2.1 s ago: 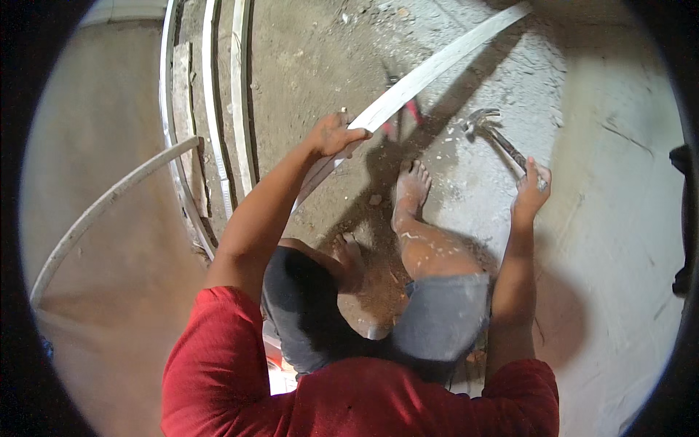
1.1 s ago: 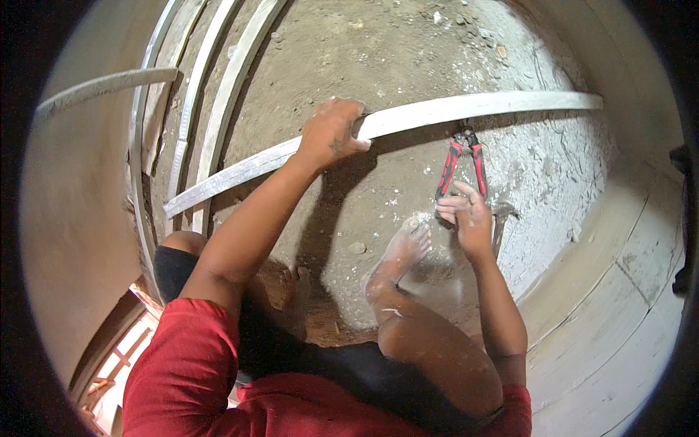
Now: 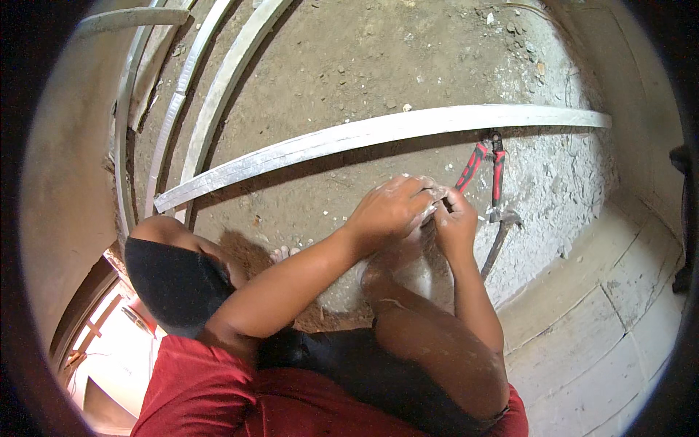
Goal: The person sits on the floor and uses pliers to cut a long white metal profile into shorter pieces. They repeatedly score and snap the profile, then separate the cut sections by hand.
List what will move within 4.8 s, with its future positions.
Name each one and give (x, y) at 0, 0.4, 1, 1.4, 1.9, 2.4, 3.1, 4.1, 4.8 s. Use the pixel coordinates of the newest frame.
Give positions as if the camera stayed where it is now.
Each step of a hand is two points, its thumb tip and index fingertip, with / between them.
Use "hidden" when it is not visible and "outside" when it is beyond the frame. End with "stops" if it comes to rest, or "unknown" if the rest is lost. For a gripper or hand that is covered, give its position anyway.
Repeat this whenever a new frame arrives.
long white metal profile: (377, 130) (377, 130) (397, 170) (374, 169) (372, 165) (358, 156) stops
claw hammer: (500, 238) (500, 238) (500, 238) (500, 238) (500, 238) (500, 238) (504, 230) (419, 222) (415, 204)
dark nail: (439, 194) (386, 141) (329, 171) (303, 186) (328, 184) (335, 175) (334, 177) (345, 187) (342, 182)
small silver nail: (429, 209) hidden hidden hidden (320, 195) (327, 184) hidden hidden hidden
left hand: (422, 213)/(426, 199) (383, 153)/(385, 148) (322, 171)/(314, 178) (311, 178)/(302, 180) (338, 184)/(328, 184) (337, 177)/(333, 172) (338, 178)/(333, 172) (346, 188)/(343, 186) (346, 183)/(342, 178)
right hand: (432, 202)/(432, 189) (449, 202)/(464, 186) (446, 146)/(440, 153) (406, 151)/(407, 170) (411, 152)/(415, 166) (496, 204)/(496, 212) (494, 240)/(503, 245) (427, 242)/(436, 221) (427, 224)/(435, 214)

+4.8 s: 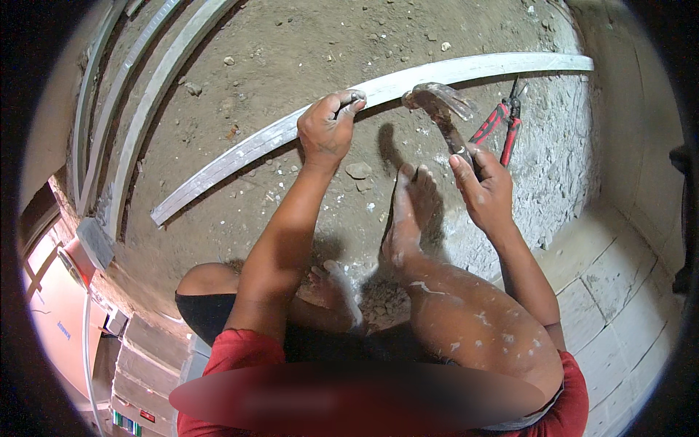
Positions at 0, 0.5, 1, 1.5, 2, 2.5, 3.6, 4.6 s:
claw hammer: (450, 129) (443, 133) (420, 130) (426, 127) (441, 127) (443, 141) (474, 152) hidden
dark nail: (354, 101) (357, 105) (363, 110) (369, 109) (374, 108) (380, 108) (368, 111) hidden
left hand: (359, 102)/(354, 96) (363, 105)/(357, 99) (365, 110)/(364, 105) (381, 112)/(383, 107) (384, 112)/(386, 104) (373, 108)/(379, 99) (370, 114)/(363, 88) (342, 130)/(334, 99)
right hand: (452, 161)/(456, 155) (448, 164)/(452, 154) (438, 170)/(443, 151) (449, 151)/(449, 148) (459, 156)/(456, 147) (446, 168)/(449, 147) (475, 182)/(471, 184) (361, 119)/(380, 105)

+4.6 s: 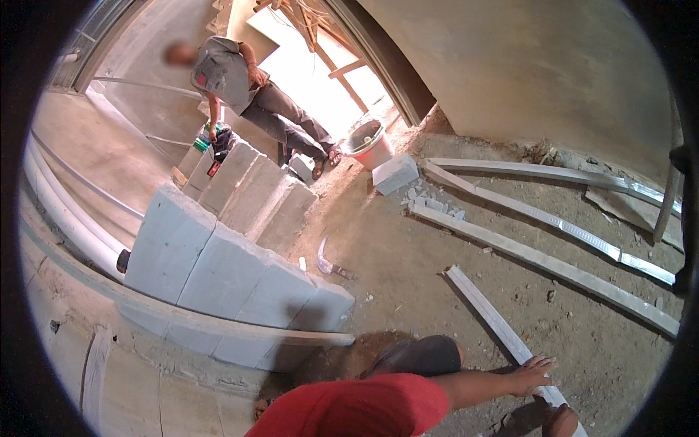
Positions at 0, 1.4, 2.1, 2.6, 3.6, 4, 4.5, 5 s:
left hand: (537, 399)/(554, 384) (540, 396)/(548, 374) (546, 404)/(560, 385) (532, 430)/(533, 422) outside (553, 424)/(561, 418) (540, 315)/(545, 296) (154, 355)/(142, 348)
right hand: (551, 409)/(559, 412) (555, 416)/(553, 419) (543, 425)/(536, 436) (540, 428)/outside (541, 430)/(560, 415) (563, 415)/(568, 405) (478, 372)/(482, 358) (472, 389)/(471, 372)

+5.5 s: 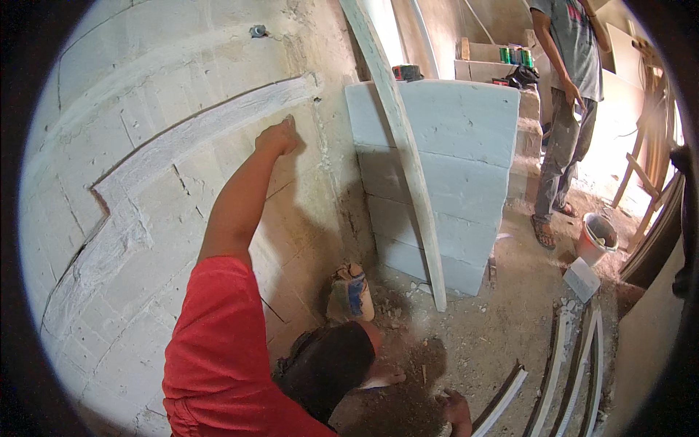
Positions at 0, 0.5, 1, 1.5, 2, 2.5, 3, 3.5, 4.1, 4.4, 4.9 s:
long white metal profile: (498, 406) (498, 406) (498, 406) (498, 406) (498, 406) (498, 406) (498, 406) (498, 406) outside outside outside
small silver nail: hidden hidden (144, 212) hidden hidden hidden hidden (457, 427) (446, 430) stops
left hand: (287, 141)/(287, 120) (221, 193)/(217, 162) (154, 234)/(144, 196) (157, 234)/(140, 208) (166, 229)/(159, 213) (357, 326)/(362, 320) (523, 401)/(523, 401) (456, 423)/(456, 422) outside outside outside
right hand: (435, 403)/(444, 393) (431, 389)/(436, 384) unknown

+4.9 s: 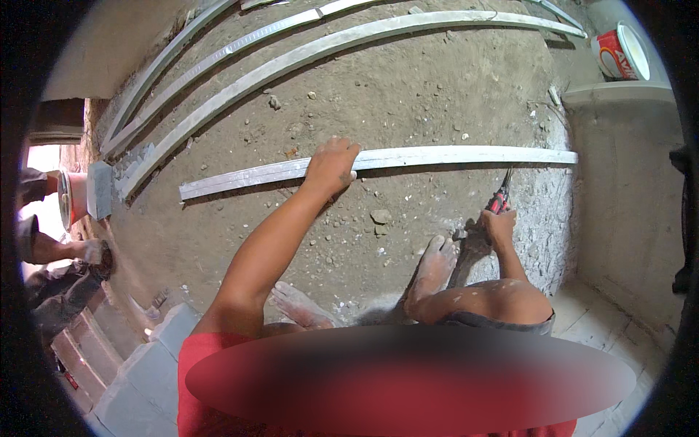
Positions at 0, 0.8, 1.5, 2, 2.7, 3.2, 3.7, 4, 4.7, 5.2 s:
long white metal profile: (388, 157) (402, 152) (395, 164) (396, 153) (389, 150) stops
red and black snips: (499, 202) (452, 205) (425, 217) (433, 208) (434, 184) (422, 200) (426, 205) (422, 203) (418, 187) (431, 175)
left hand: (351, 174)/(354, 151) (340, 173)/(350, 140) (384, 183)/(381, 156) (381, 172)/(386, 149) (376, 165)/(391, 140) (378, 165)/(385, 145) (377, 165)/(383, 146) (373, 164)/(383, 141) (377, 164)/(390, 136) (378, 166)/(385, 139)
right hand: (484, 216)/(507, 213) (458, 242)/(454, 203) (426, 257)/(419, 238) (431, 236)/(430, 230) (439, 201)/(436, 213) (427, 232)/(419, 223) (425, 232)/(428, 231) (419, 222)/(420, 225) (429, 182)/(419, 208) (441, 194)/(440, 212)

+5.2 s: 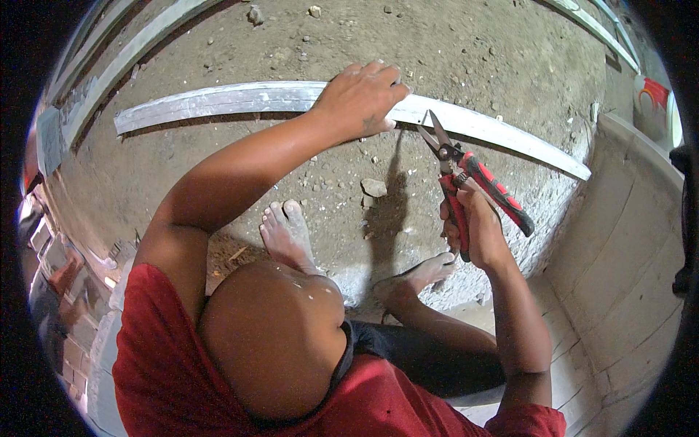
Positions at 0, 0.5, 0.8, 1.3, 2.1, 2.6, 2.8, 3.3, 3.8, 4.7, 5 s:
red and black snips: (459, 169) (465, 168) (461, 168) (449, 173) (454, 155) (430, 187) (438, 184) (417, 194) (426, 186) (419, 189) (419, 185)
left hand: (384, 122)/(403, 91) (389, 119)/(400, 92) (389, 120)/(400, 93) (385, 122)/(411, 91) (388, 127)/(412, 98) (386, 130)/(411, 100) (415, 150)/(429, 118) (450, 173)/(422, 189) (422, 156)/(396, 133) (388, 118)/(416, 90) (387, 117)/(418, 89)
right hand: (460, 190)/(450, 209) (451, 190)/(448, 193) (449, 191)/(447, 206) (435, 197)/(438, 202) (447, 177)/(455, 192) (412, 201)/(417, 192) (422, 199)/(429, 188) (423, 208)/(424, 195) (431, 203)/(416, 203) (399, 208)/(401, 202) (400, 202)/(402, 203)

